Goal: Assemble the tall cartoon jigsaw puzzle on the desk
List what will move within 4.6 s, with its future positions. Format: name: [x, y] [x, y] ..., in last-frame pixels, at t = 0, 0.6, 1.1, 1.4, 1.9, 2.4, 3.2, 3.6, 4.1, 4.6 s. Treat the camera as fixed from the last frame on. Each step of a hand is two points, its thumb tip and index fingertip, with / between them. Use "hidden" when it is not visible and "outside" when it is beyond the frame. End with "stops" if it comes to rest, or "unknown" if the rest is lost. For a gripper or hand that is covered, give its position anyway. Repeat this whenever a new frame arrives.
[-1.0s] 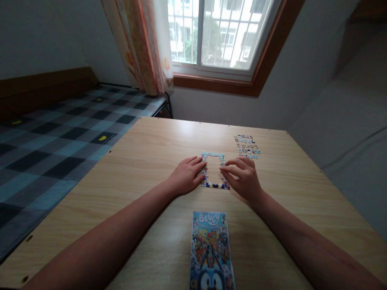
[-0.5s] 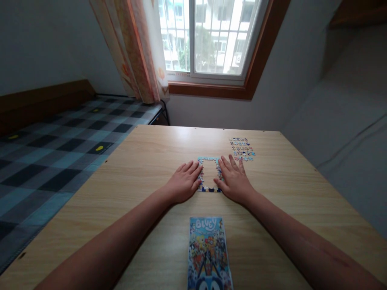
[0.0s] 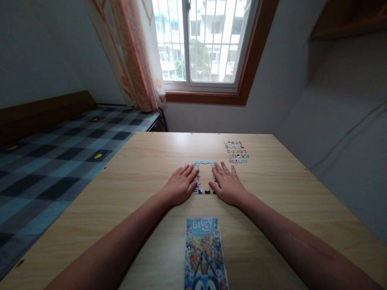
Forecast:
left hand: [197, 182]/[198, 170] [194, 169]/[192, 160] [196, 169]/[194, 160] [195, 168]/[194, 159] [193, 166]/[192, 159] [194, 169]/[194, 160] [195, 169]/[194, 161] [195, 169]/[195, 161] [192, 163]/[191, 158] [177, 152]/[179, 165]
right hand: [209, 182]/[212, 168] [212, 172]/[215, 161] [210, 169]/[213, 160] [213, 169]/[215, 158] [221, 160]/[222, 149] [256, 152]/[252, 146] [223, 162]/[221, 155] [214, 171]/[212, 161] [237, 152]/[234, 142] [259, 151]/[256, 145]

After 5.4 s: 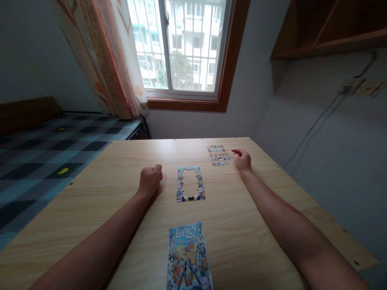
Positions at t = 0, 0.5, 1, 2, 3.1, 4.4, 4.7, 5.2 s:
white and dark blue puzzle piece: [221, 160] [221, 160] [221, 160] [221, 158] [216, 154] [192, 182] stops
left hand: [160, 167]/[162, 178] [155, 160]/[159, 174] [151, 160]/[159, 173] [151, 160]/[158, 173] [155, 161]/[161, 175] [190, 185]/[191, 183] [189, 185]/[190, 182] [188, 183]/[188, 180]
right hand: [236, 155]/[232, 151] [236, 155]/[232, 151] [224, 157]/[223, 156] [221, 159]/[221, 157] [215, 158]/[213, 156] [195, 183]/[192, 176] [196, 177]/[193, 173] [197, 179]/[193, 177]

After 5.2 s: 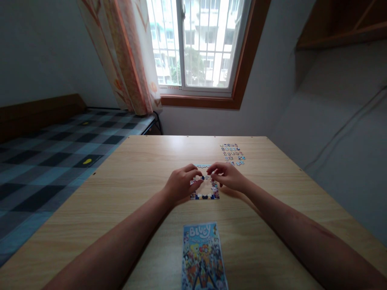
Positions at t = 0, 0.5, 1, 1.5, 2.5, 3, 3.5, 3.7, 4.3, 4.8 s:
white and dark blue puzzle piece: [204, 177] [204, 179] [209, 179] [210, 183] [211, 190] [210, 191] stops
left hand: [201, 180]/[202, 177] [203, 181]/[200, 178] [206, 181]/[204, 179] [208, 184]/[207, 185] [206, 190]/[208, 193] [206, 191]/[208, 193] [207, 191]/[209, 194] [207, 191]/[209, 194] [180, 159]/[179, 168] [177, 160]/[169, 169]
right hand: [211, 177]/[207, 174] [205, 180]/[205, 174] [212, 180]/[210, 178] [211, 185]/[207, 180] [214, 190]/[218, 190] [213, 191]/[218, 190] [214, 192]/[218, 191] [214, 192]/[218, 191] [252, 136]/[250, 142] [247, 151]/[244, 144]

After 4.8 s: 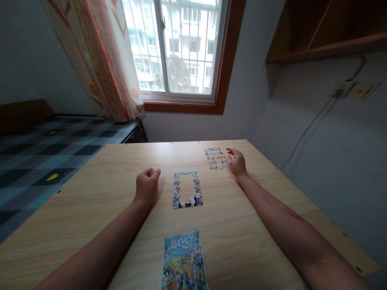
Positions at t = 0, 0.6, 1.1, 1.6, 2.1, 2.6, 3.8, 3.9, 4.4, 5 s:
light blue puzzle piece: [224, 162] [224, 162] [224, 162] [224, 162] [224, 162] [224, 162] [218, 156] [206, 166] [189, 199] [188, 202]
right hand: [229, 156]/[227, 149] [231, 153]/[229, 148] [227, 146]/[225, 145] [229, 148]/[226, 144] [230, 151]/[227, 147] [228, 160]/[227, 159] [217, 158]/[215, 157] [207, 167]/[204, 166] [190, 200]/[187, 200] [190, 199]/[185, 199]

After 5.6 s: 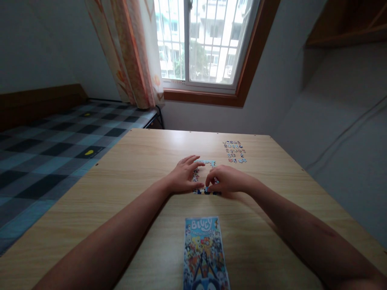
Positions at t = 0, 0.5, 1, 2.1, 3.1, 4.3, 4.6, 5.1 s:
navy and cream patterned puzzle piece: [228, 142] [228, 142] [228, 142] [228, 142] [228, 142] [227, 141] [228, 141] [236, 130]
left hand: [203, 186]/[205, 167] [202, 189]/[206, 168] [203, 190]/[206, 169] [207, 180]/[203, 163] [190, 155]/[193, 154] [188, 156]/[188, 154] stops
right hand: [209, 191]/[207, 189] [210, 189]/[206, 190] [210, 188]/[206, 190] [249, 136]/[247, 137] [247, 146]/[245, 141] [227, 143]/[225, 141] [226, 143]/[227, 141] [235, 125]/[237, 126]

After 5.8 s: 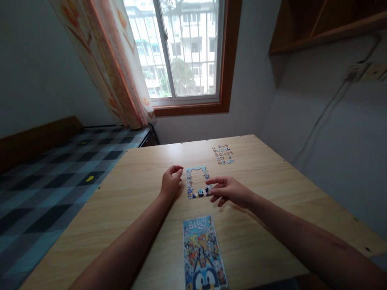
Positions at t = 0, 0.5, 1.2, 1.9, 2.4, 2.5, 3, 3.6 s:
navy and cream patterned puzzle piece: [209, 189] [208, 190] [196, 190] [196, 191] stops
left hand: [182, 169]/[183, 169] [208, 193]/[209, 187] [194, 192]/[195, 189] [195, 194]/[195, 190] [194, 190]/[193, 186] [194, 190]/[193, 186] [193, 190]/[193, 184] [191, 192]/[193, 192]
right hand: [209, 192]/[205, 183] [209, 192]/[211, 189] [209, 192]/[203, 186] [207, 200]/[199, 190] [207, 201]/[198, 193] [206, 201]/[198, 193] [206, 201]/[199, 190] [214, 188]/[209, 187]

